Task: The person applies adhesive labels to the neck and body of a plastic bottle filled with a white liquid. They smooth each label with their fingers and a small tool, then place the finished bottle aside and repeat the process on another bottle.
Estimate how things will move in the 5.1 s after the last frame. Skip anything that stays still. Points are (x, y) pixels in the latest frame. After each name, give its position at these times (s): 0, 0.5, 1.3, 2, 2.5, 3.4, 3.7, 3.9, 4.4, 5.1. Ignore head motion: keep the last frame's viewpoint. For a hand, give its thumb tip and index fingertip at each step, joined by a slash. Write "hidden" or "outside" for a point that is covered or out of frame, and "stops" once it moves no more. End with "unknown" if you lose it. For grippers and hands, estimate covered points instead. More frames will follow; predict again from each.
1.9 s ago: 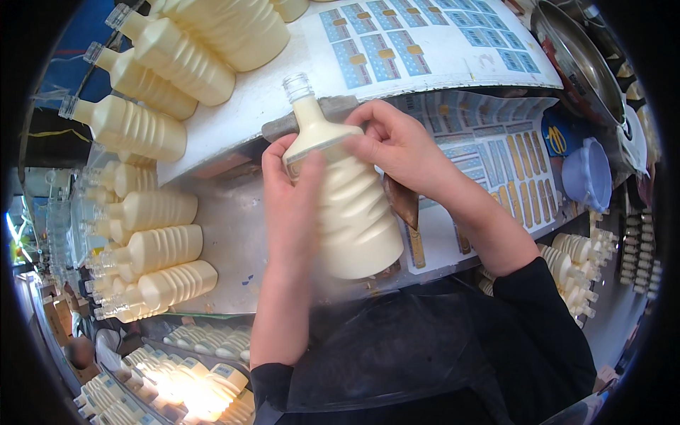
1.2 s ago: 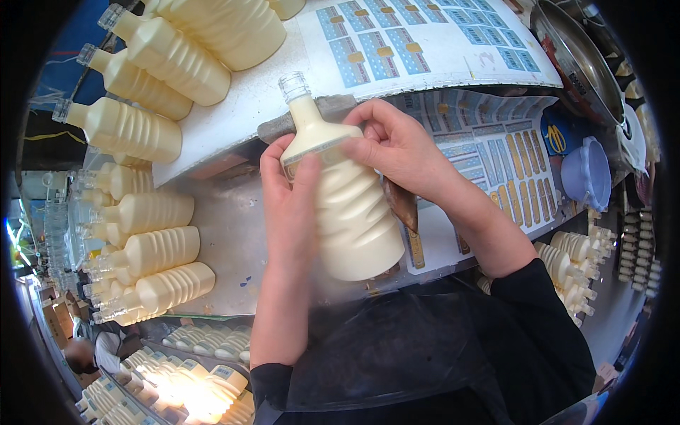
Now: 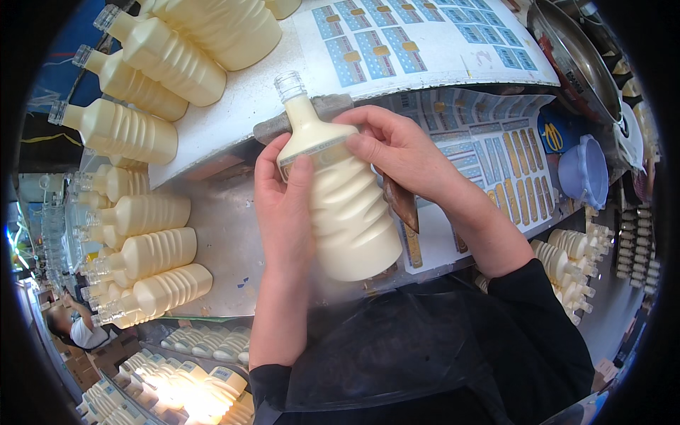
brown flat scraper: (402, 202) (401, 202) (393, 150) (390, 122) (392, 191) (391, 193) (388, 197) (388, 197) (386, 195) (394, 199)
left hand: (303, 155)/(292, 138) (305, 153)/(292, 137) (299, 150)/(293, 136) (279, 155)/(294, 138) (269, 157)/(306, 141) (273, 161)/(303, 145) (282, 155)/(308, 143) (282, 156)/(308, 144) (282, 149)/(309, 139) (276, 154)/(311, 145)
right hand: (346, 141)/(337, 126) (349, 140)/(338, 129) (393, 111)/(371, 100) (405, 121)/(400, 102) (353, 125)/(340, 122) (345, 134)/(337, 128) (344, 138)/(336, 129) (343, 137)/(336, 130) (332, 142)/(342, 135) (348, 143)/(338, 127)

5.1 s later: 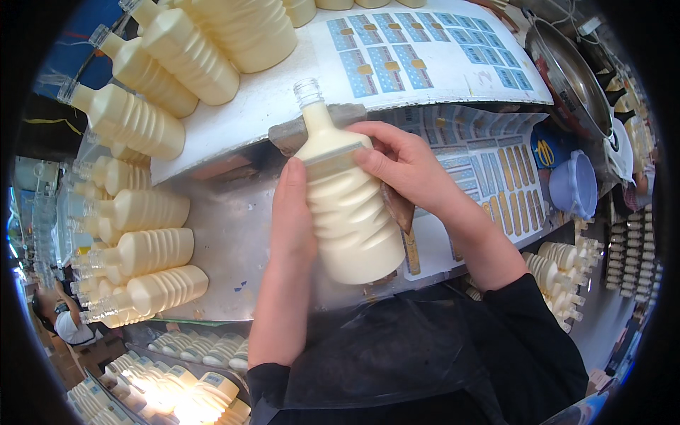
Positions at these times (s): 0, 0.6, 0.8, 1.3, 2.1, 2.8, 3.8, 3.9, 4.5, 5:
cream ribbed bottle: (345, 198) (346, 196) (346, 198) (347, 197) (352, 195) (350, 196) (346, 198) (347, 197) (343, 186) (343, 182)
brown flat scraper: (398, 206) (405, 201) (406, 199) (401, 201) (406, 197) (404, 202) (381, 146) (382, 144) hidden hidden
gold strip label: (333, 164) (333, 161) (334, 162) (335, 161) (345, 159) (342, 161) (336, 161) (338, 161) (341, 159) (347, 153)
left hand: (286, 157)/(319, 151) (279, 163)/(323, 151) (282, 163)/(326, 151) (294, 161)/(322, 153) (303, 155)/(314, 148) (306, 159)/(310, 148) (296, 152)/(312, 142) (300, 151)/(313, 143) (294, 163)/(305, 146) (273, 176)/(300, 150)
right hand: (358, 151)/(347, 135) (365, 145)/(351, 133) (365, 147)/(351, 136) (359, 148)/(352, 136) (369, 146)/(360, 133) (365, 148)/(357, 137) (386, 142)/(387, 118) (387, 139)/(387, 117) (321, 224)/(303, 208) (299, 216)/(282, 201)

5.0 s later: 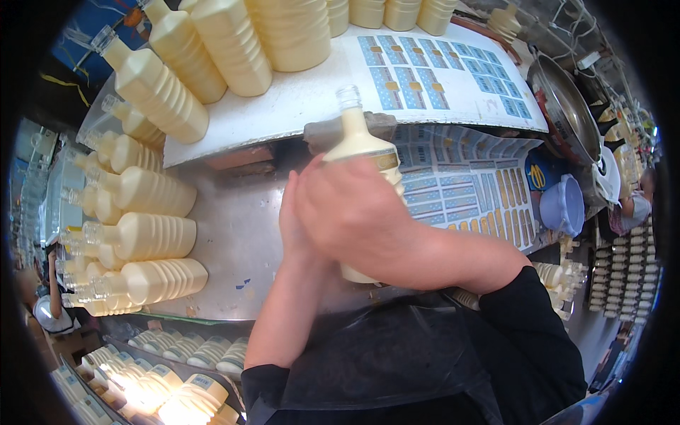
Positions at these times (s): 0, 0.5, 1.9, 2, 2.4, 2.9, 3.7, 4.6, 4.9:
cream ribbed bottle: (361, 186) (363, 201) (367, 200) (367, 204) (371, 202) (374, 202) (368, 202) (359, 202) (370, 201)
brown flat scraper: hidden (350, 120) (344, 112) (326, 115) (346, 116) (376, 126) (320, 117) (403, 119) (419, 185)
gold strip label: (368, 159) hidden hidden hidden hidden (361, 164) hidden (351, 166) (359, 164)
left hand: (294, 174)/(323, 152) (341, 158)/(345, 153) (394, 192)/(357, 153) (396, 189)/(359, 151) (397, 191)/(356, 157) (365, 175)/(340, 156) (320, 163)/(348, 151) (310, 166)/(334, 160) (343, 180)/(318, 138)
right hand: (326, 211)/(312, 194) (367, 127)/(357, 95) (358, 131)/(352, 93) (345, 139)/(333, 102) (364, 128)/(354, 93) (389, 126)/(382, 95) (334, 144)/(328, 103) (409, 129)/(418, 92) (406, 139)/(393, 141)

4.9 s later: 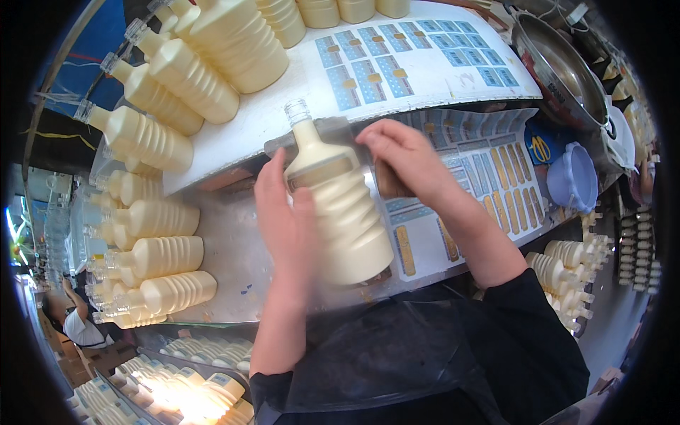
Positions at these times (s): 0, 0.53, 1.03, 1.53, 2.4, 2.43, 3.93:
brown flat scraper: (390, 181) (382, 200) (386, 202) (386, 196) hidden hidden (348, 128)
left hand: (306, 189)/(281, 153) (336, 195)/(294, 150) (335, 196)/(290, 152) (341, 197)/(291, 150) (350, 217)/(285, 185) (350, 217)/(285, 186) (287, 187)/(286, 165)
right hand: (368, 137)/(358, 141) (342, 156)/(332, 147) (337, 158)/(327, 146) (347, 143)/(334, 143) (340, 212)/(321, 208) (336, 210)/(318, 203) (359, 138)/(362, 101)

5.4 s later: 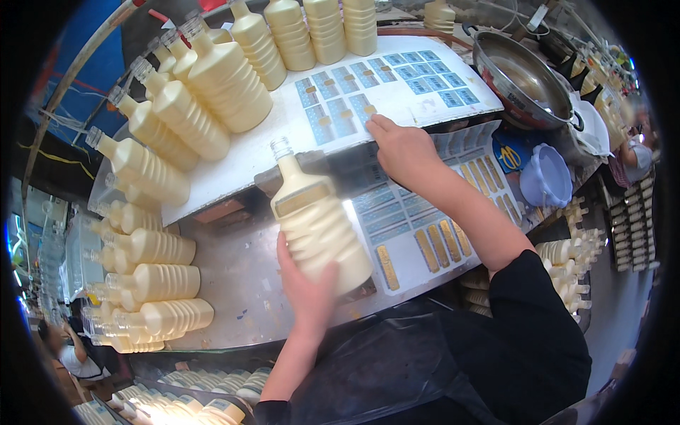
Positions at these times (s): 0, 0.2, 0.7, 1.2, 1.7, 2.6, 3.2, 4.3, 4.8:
blue patterned label with gold seal: (364, 109) (367, 111) (320, 246) (339, 274) stops
left hand: (333, 263)/(283, 232) (334, 260)/(282, 234) (345, 286)/(290, 249) (318, 263)/(293, 242) (308, 265)/(293, 243) (321, 264)/(292, 243) (324, 267)/(294, 241) (301, 276)/(290, 251) (313, 274)/(295, 250)
right hand: (386, 146)/(373, 123) (385, 143)/(376, 126) (367, 258)/(357, 257) (384, 266)/(365, 268) (361, 257)/(359, 228) (350, 254)/(350, 246) (352, 258)/(349, 241) (360, 251)/(349, 236) (354, 261)/(350, 241)

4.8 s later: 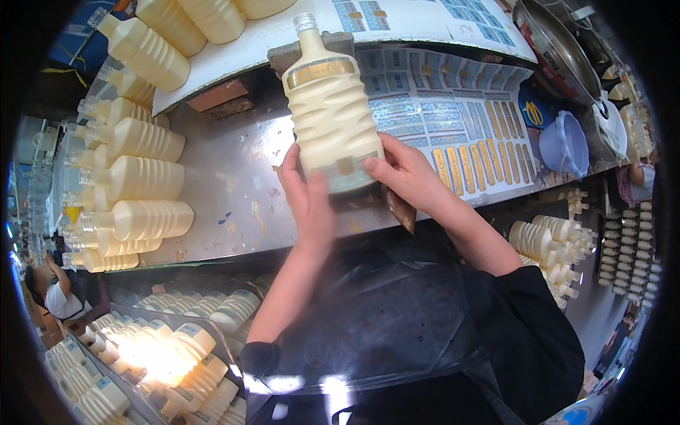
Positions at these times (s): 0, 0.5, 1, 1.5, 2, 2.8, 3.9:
brown flat scraper: (402, 210) (403, 206) (403, 208) (404, 205) (421, 210) (436, 212) (405, 213)
left hand: (316, 170)/(297, 145) (307, 170)/(297, 144) (311, 170)/(298, 146) (311, 172)/(301, 147) (347, 185)/(303, 144) (346, 183)/(301, 146) (321, 167)/(299, 144)
right hand: (366, 162)/(362, 144) (371, 155)/(359, 139) (370, 158)/(360, 138) (374, 154)/(360, 138) (398, 141)/(379, 138) (400, 153)/(379, 140) (368, 161)/(361, 143)

